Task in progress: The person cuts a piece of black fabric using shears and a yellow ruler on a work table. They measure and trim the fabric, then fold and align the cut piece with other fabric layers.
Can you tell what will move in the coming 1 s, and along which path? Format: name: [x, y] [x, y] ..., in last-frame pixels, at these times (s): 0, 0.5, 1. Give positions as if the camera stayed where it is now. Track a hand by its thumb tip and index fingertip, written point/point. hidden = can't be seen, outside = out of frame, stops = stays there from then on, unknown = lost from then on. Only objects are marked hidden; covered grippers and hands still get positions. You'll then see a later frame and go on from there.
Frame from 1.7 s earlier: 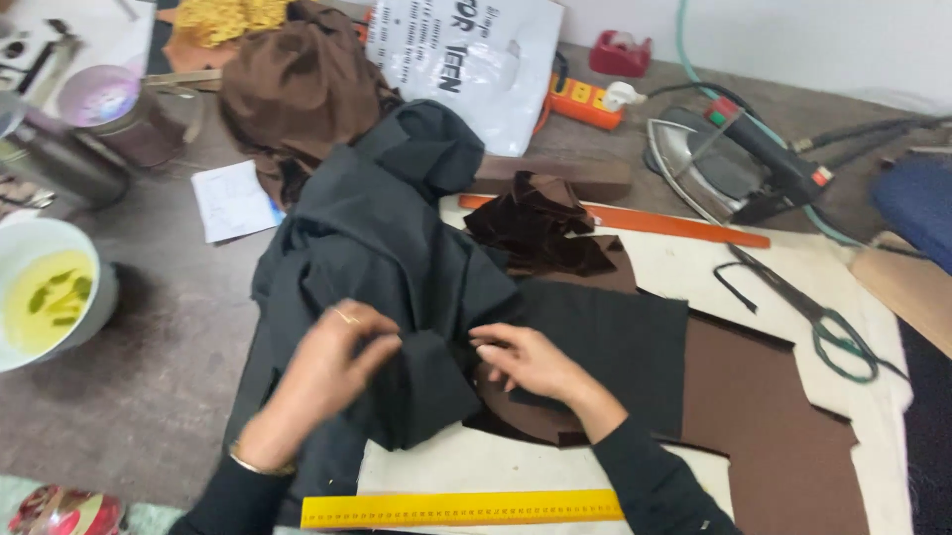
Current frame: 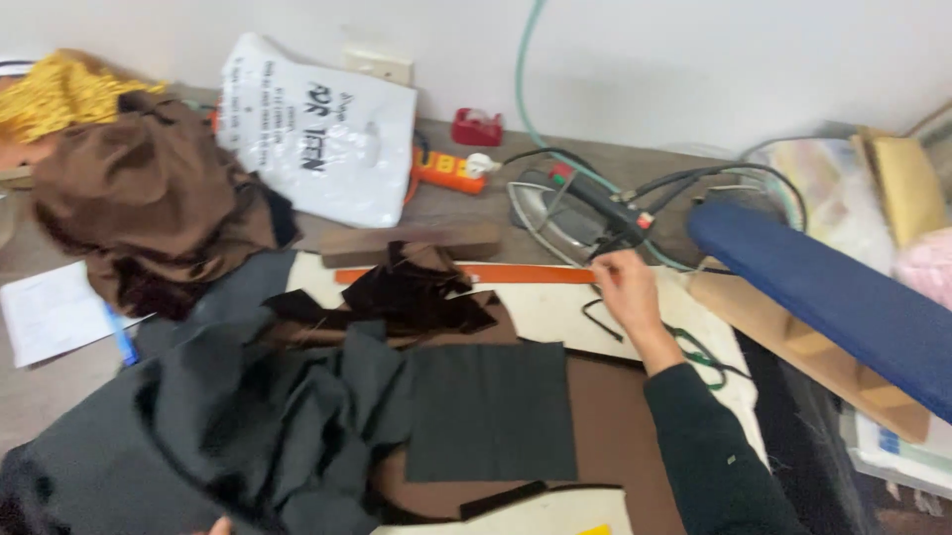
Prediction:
right hand: [595, 266]/[595, 262] [578, 272]/[573, 259] [549, 287]/[538, 266]

